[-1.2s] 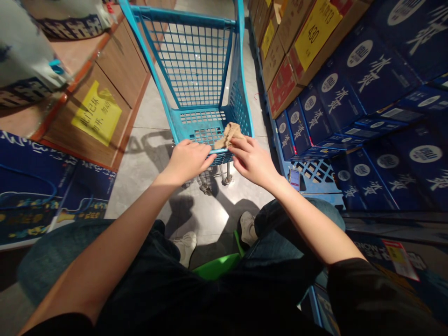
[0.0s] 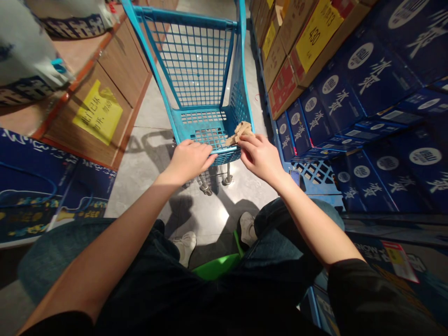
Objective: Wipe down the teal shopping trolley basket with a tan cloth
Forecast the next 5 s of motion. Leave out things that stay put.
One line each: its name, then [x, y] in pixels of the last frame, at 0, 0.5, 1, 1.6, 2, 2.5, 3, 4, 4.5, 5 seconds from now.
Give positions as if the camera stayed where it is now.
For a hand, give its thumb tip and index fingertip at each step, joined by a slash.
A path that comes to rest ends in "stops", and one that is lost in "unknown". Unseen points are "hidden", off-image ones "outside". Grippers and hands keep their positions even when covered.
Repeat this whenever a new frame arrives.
tan cloth: [240, 133] [241, 132] [242, 131] [240, 131] [240, 131] [220, 141] [216, 139] [221, 136] [231, 135] [229, 135]
left hand: [215, 155]/[207, 156] [215, 155]/[207, 156] [215, 155]/[207, 156] [216, 155]/[207, 155] [217, 156]/[205, 157] [206, 155]/[196, 159] [211, 155]/[201, 155] [213, 156]/[204, 156] [214, 156]/[205, 157] [217, 154]/[207, 154]
right hand: [240, 152]/[234, 144] [240, 151]/[235, 145] [244, 148]/[237, 144] [240, 152]/[232, 144] [241, 148]/[234, 145] [225, 169]/[212, 156] [224, 171]/[209, 155] [226, 168]/[216, 152] [231, 161]/[224, 150] [230, 156]/[223, 147]

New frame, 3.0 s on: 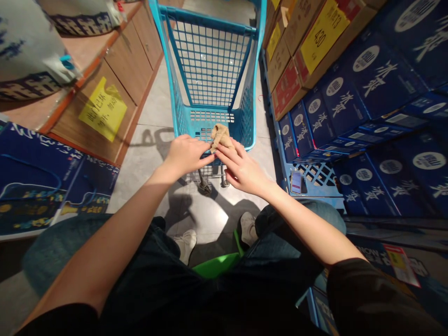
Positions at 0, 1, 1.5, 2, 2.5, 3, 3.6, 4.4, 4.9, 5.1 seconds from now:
tan cloth: [221, 137] [225, 135] [235, 134] [233, 134] [246, 129] [246, 129] [233, 131] [250, 126] [251, 127] [233, 130]
left hand: [215, 154]/[205, 154] [216, 155]/[208, 154] [218, 155]/[208, 156] [220, 153]/[211, 153] [226, 147]/[218, 145] stops
right hand: [227, 170]/[213, 153] [229, 167]/[219, 151] [234, 159]/[227, 149] [233, 155]/[227, 145] [236, 147]/[232, 140] [242, 142]/[237, 140] [226, 153]/[221, 141] [239, 149]/[232, 139] [239, 146]/[234, 144] [228, 154]/[222, 150]

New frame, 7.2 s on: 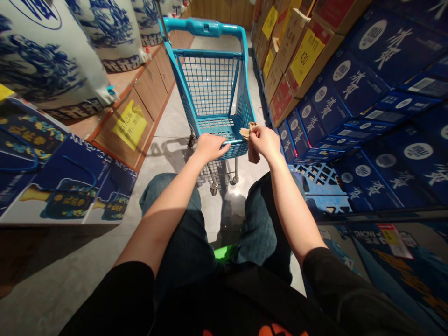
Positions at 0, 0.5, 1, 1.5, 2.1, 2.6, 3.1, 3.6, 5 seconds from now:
tan cloth: [251, 139] [250, 136] [243, 132] [245, 133] [251, 131] [250, 131] [250, 130] [248, 130] [236, 133]
right hand: [251, 134]/[249, 137] [251, 136]/[249, 136] [242, 137]/[241, 137] [247, 138]/[245, 136] [253, 137]/[250, 134] [252, 136]/[250, 136] [252, 135]/[250, 135] [251, 136]/[249, 136] [242, 140]/[239, 140]

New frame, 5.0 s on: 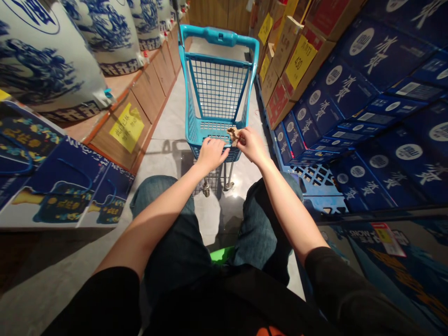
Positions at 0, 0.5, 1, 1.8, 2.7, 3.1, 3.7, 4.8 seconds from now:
teal shopping trolley: [217, 97] [218, 102] [222, 105] [228, 104] [234, 109] [242, 112] [250, 116] [252, 116]
tan cloth: [233, 135] [236, 131] [233, 130] [230, 131] [216, 138] [221, 138] [215, 148] [224, 143]
left hand: [227, 150]/[225, 149] [221, 146]/[217, 152] [209, 142]/[208, 151] [228, 154]/[223, 157] [211, 148]/[207, 158] [211, 149]/[208, 159] stops
right hand: [239, 142]/[236, 142] [241, 139]/[237, 139] [236, 141]/[227, 134] [233, 142]/[228, 139] [221, 149]/[214, 145] [225, 146]/[221, 144] [218, 153]/[215, 153] [228, 150]/[222, 148]

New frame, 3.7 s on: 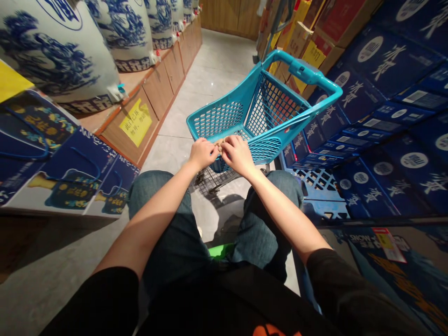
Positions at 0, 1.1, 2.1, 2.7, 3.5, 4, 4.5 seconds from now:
tan cloth: [221, 145] [229, 141] [236, 137] [237, 135] [236, 136] [240, 135] [245, 134]
right hand: [223, 150]/[220, 149] [233, 148]/[227, 146] [235, 139]/[234, 144] [241, 144]/[236, 137] [232, 146]/[228, 146] [235, 143]/[231, 144] [238, 144]/[234, 142]

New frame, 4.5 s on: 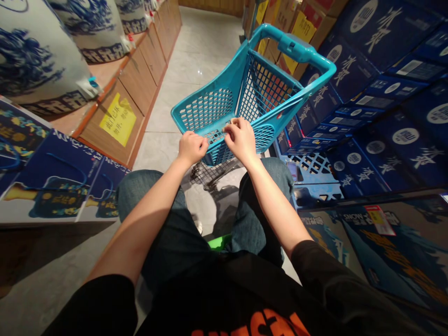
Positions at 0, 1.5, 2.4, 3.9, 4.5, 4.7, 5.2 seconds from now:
tan cloth: [233, 123] [227, 127] [228, 126] [219, 132] [213, 135] [230, 125] [230, 125]
right hand: [227, 135]/[223, 133] [226, 139]/[221, 133] [228, 138]/[223, 131] [220, 146]/[215, 139] [217, 148]/[210, 142] [229, 137]/[225, 131] [228, 138]/[224, 132]

